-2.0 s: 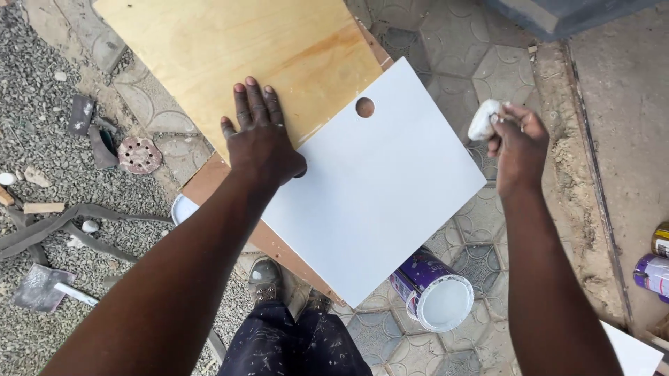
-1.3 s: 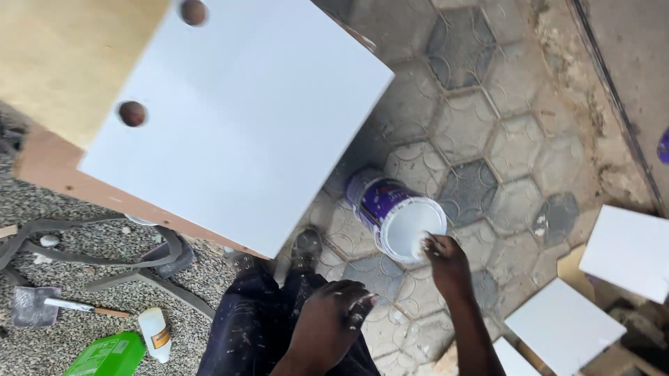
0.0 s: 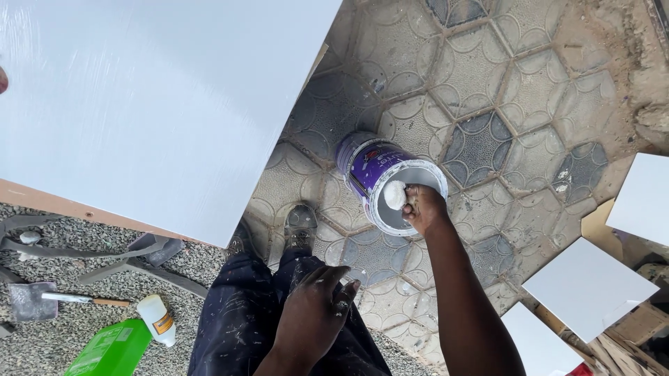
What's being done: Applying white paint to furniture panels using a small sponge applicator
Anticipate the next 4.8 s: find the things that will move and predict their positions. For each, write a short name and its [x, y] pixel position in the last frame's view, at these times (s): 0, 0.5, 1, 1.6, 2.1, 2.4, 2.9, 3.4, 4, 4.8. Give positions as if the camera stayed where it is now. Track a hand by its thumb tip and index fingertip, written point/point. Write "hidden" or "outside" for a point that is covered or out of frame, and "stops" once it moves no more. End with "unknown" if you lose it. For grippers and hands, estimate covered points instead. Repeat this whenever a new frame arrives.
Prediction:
small white sponge applicator: [396, 195] [405, 207] [298, 162] [60, 40] [51, 147] outside outside [58, 129] [67, 45] outside
left hand: [357, 286]/[351, 270] [334, 289]/[343, 274] outside outside outside outside outside outside outside outside
right hand: [407, 192]/[407, 192] [411, 196]/[402, 191] [313, 152]/[302, 144] [64, 44]/[37, 19] [57, 154]/[36, 144] outside outside [78, 135]/[50, 122] [81, 53]/[71, 54] [13, 157]/outside

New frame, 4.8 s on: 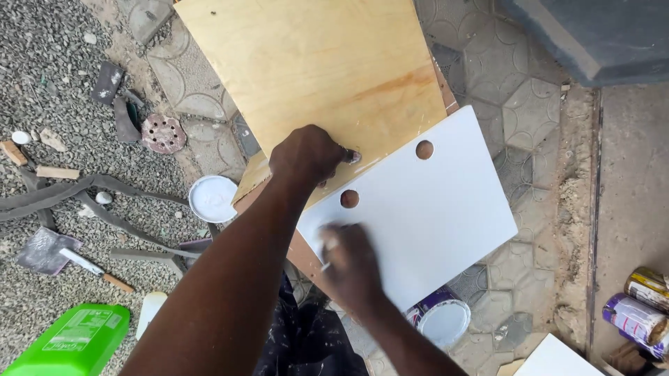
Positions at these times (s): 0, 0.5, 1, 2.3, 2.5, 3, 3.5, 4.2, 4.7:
small white sponge applicator: [326, 237] [345, 198] [412, 250] [492, 172] [468, 275] outside outside outside outside
left hand: [357, 156]/[332, 174] [353, 158]/[329, 171] [364, 162]/[332, 180] [366, 160]/[351, 179] [353, 143]/[329, 183] outside outside outside [332, 359]/[405, 267]
right hand: [336, 251]/[320, 233] [350, 207]/[343, 196] [417, 254]/[418, 237] [510, 164]/[498, 156] [492, 265]/[477, 260] outside outside outside outside

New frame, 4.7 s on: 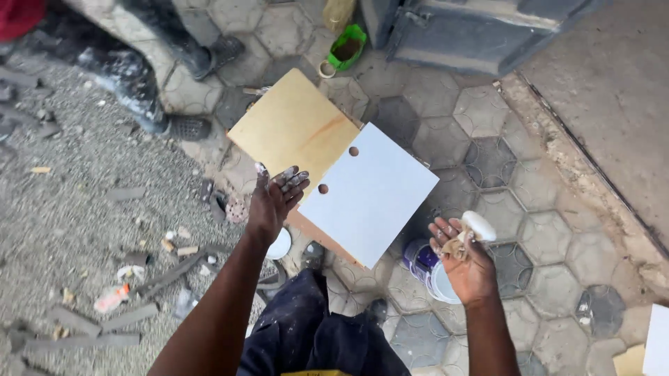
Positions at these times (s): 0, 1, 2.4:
small white sponge applicator: [474, 229] [421, 269] [422, 280]
left hand: [260, 171]/[296, 169] [345, 121]/[345, 137] [360, 111]/[354, 133]
right hand: [471, 236]/[452, 221] [413, 257]/[399, 259] [419, 267]/[405, 263]

